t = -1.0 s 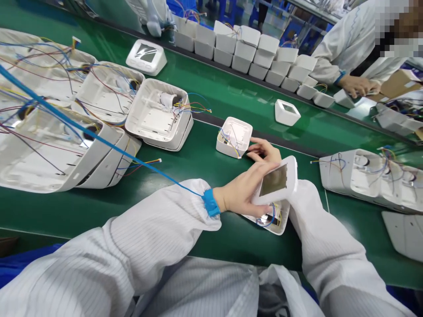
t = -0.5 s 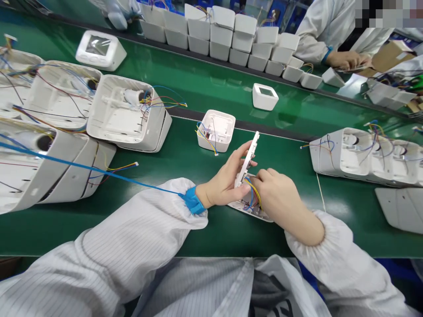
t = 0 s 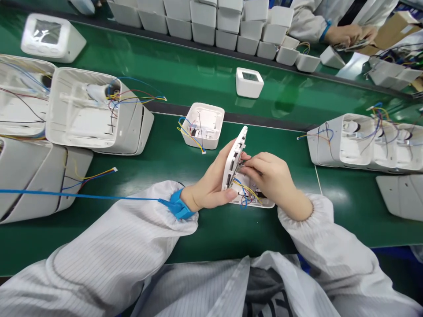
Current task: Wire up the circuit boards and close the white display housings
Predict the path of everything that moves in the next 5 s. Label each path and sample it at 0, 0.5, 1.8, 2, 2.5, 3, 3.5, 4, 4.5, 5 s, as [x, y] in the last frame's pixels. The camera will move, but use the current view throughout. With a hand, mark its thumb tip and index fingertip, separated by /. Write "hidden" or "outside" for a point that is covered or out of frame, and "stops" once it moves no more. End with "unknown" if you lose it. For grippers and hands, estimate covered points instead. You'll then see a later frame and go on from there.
white display front panel: [235, 158] [235, 157] [246, 161] [239, 159] [242, 160] [243, 160] [249, 168] [256, 185] [256, 187] [253, 171]
white base housing with wires: [253, 193] [253, 193] [253, 193] [253, 193] [253, 193] [253, 193] [253, 193] [257, 190] [258, 191] [255, 175]
left hand: [237, 196]/[243, 141] [236, 195]/[245, 148] [244, 192]/[253, 147] [242, 192]/[248, 152] [243, 192]/[250, 151] [245, 195]/[252, 154] [252, 202]/[254, 150] [245, 204]/[268, 169] [248, 219]/[259, 172] [253, 190]/[252, 150]
right hand: [242, 167]/[244, 170] [246, 168]/[241, 169] [243, 167]/[242, 171] [247, 168]/[248, 165] [241, 205]/[246, 203] [249, 186]/[247, 192] [253, 173]/[249, 177] [262, 174]/[254, 173] [249, 162]/[243, 157] [258, 150]/[255, 139]

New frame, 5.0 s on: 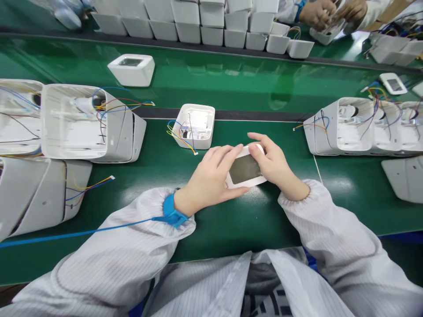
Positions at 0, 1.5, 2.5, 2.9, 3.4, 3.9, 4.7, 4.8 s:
white display front panel: [246, 167] [233, 167] [231, 168] [234, 170] [231, 147] [225, 173] [253, 133] [257, 129]
white base housing with wires: [247, 171] [236, 164] [232, 151] [235, 152] [235, 124] [226, 160] [249, 126] [251, 129]
left hand: [247, 186]/[242, 146] [228, 151]/[231, 154] [230, 158]/[234, 150] [235, 165]/[241, 152] [219, 148]/[221, 131] [245, 176]/[228, 146] [236, 163]/[227, 135] [238, 169]/[235, 143]
right hand: [248, 145]/[247, 134] [244, 146]/[246, 147] [249, 146]/[244, 136] [255, 144]/[247, 141] [245, 155]/[246, 138] [240, 171]/[236, 143] [268, 131]/[267, 128] [275, 125]/[271, 135]

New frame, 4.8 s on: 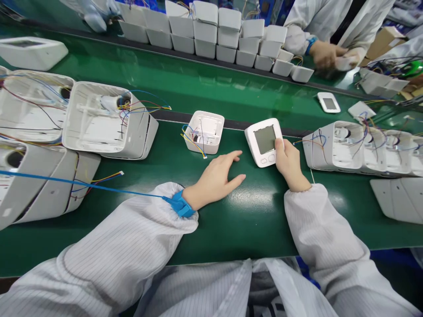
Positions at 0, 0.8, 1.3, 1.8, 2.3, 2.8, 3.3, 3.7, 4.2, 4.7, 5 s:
white display front panel: [265, 142] [237, 85] stops
white base housing with wires: [259, 141] [163, 75] stops
white base housing with wires: [205, 132] [205, 132] [205, 132] [235, 144] [246, 160] [247, 161] [247, 161] [248, 172] [254, 182] stops
white display front panel: [329, 102] [329, 102] [329, 102] [329, 102] [329, 102] [329, 102] [287, 93] [281, 95] [219, 148] [204, 141] [226, 148]
left hand: [243, 176]/[242, 152] [235, 167]/[234, 169] [239, 180]/[237, 184] [238, 181]/[238, 188] [234, 169]/[239, 164] [231, 166]/[240, 164] [229, 167]/[243, 169] [233, 164]/[240, 161] [232, 163]/[238, 144] [206, 143]/[224, 135] [219, 158]/[231, 145]
right hand: [278, 139]/[273, 147] [250, 138]/[246, 138] [231, 158]/[220, 144] [249, 139]/[252, 145] [252, 133]/[244, 142] [263, 114]/[266, 112] [272, 103]/[278, 101] [280, 111]/[282, 101] [252, 151]/[246, 141] [292, 175]/[285, 189] [257, 153]/[251, 165]

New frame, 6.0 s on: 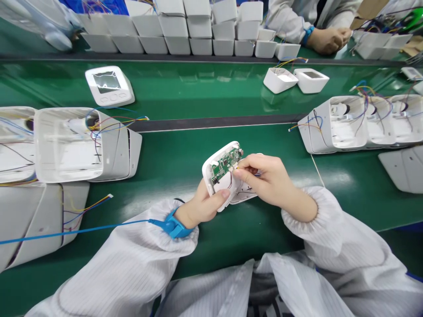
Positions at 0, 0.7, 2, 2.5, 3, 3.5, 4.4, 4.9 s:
white display front panel: [223, 173] [224, 173] [242, 160] [239, 162] [244, 163] [234, 163] [220, 165] [219, 165]
white base housing with wires: [280, 80] [280, 80] [280, 80] [236, 80] [204, 103] [184, 136] stops
left hand: [230, 190]/[238, 171] [231, 188]/[238, 172] [248, 200]/[235, 147] [238, 197]/[225, 144] [240, 204]/[226, 146] [232, 202]/[229, 146] [231, 203]/[230, 156] [228, 205]/[230, 157]
right hand: [235, 171]/[240, 179] [235, 167]/[242, 174] [231, 183]/[228, 189] [235, 99]/[242, 74] [214, 125]/[217, 117] [220, 128]/[221, 131] [239, 174]/[239, 172] [234, 170]/[235, 171]

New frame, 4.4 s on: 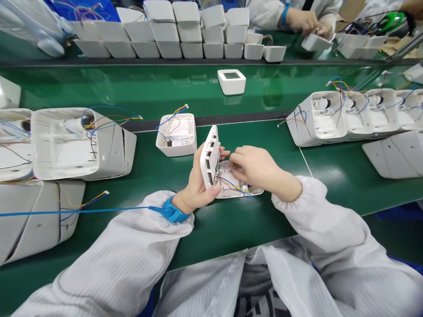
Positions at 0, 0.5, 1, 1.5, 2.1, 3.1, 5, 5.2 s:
white display front panel: [211, 158] [210, 158] [211, 158] [218, 159] [222, 160] [221, 157] [241, 176] [242, 177]
left hand: [221, 191]/[219, 149] [218, 193]/[219, 150] [216, 193]/[216, 146] [222, 189]/[223, 147] [227, 188]/[226, 147] [228, 188]/[223, 147] [234, 195]/[249, 165] [237, 203]/[247, 166]
right hand: [231, 168]/[231, 166] [225, 163]/[226, 165] [227, 162]/[221, 161] [228, 161]/[227, 167] [228, 161]/[229, 169] [240, 161]/[239, 163] unknown

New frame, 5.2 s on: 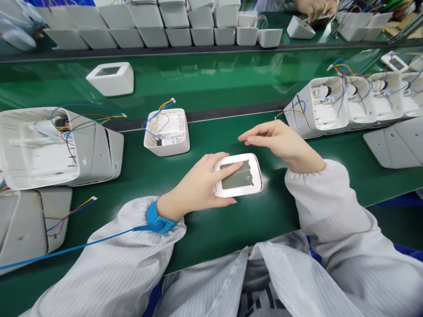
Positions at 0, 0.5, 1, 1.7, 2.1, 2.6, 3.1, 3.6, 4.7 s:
white base housing with wires: [242, 179] [237, 177] [222, 154] [227, 160] [220, 158] [219, 157] [215, 128] [211, 157] [209, 156]
white display front panel: [238, 175] [236, 173] [226, 172] [231, 176] [221, 165] [221, 163] [213, 148] [212, 170] [212, 169]
left hand: [234, 202]/[243, 163] [234, 192]/[236, 154] [215, 162]/[216, 153] [221, 171]/[224, 158] [207, 154]/[212, 151] [209, 155]/[213, 149] [192, 145]/[194, 136] [215, 167]/[192, 135] [216, 162]/[198, 137]
right hand: [242, 145]/[236, 144] [230, 141]/[226, 132] [230, 146]/[225, 132] [229, 149]/[229, 148] [225, 145]/[226, 137] [226, 142]/[224, 135] [220, 157]/[223, 137] [221, 172]/[215, 143] [221, 166]/[213, 142]

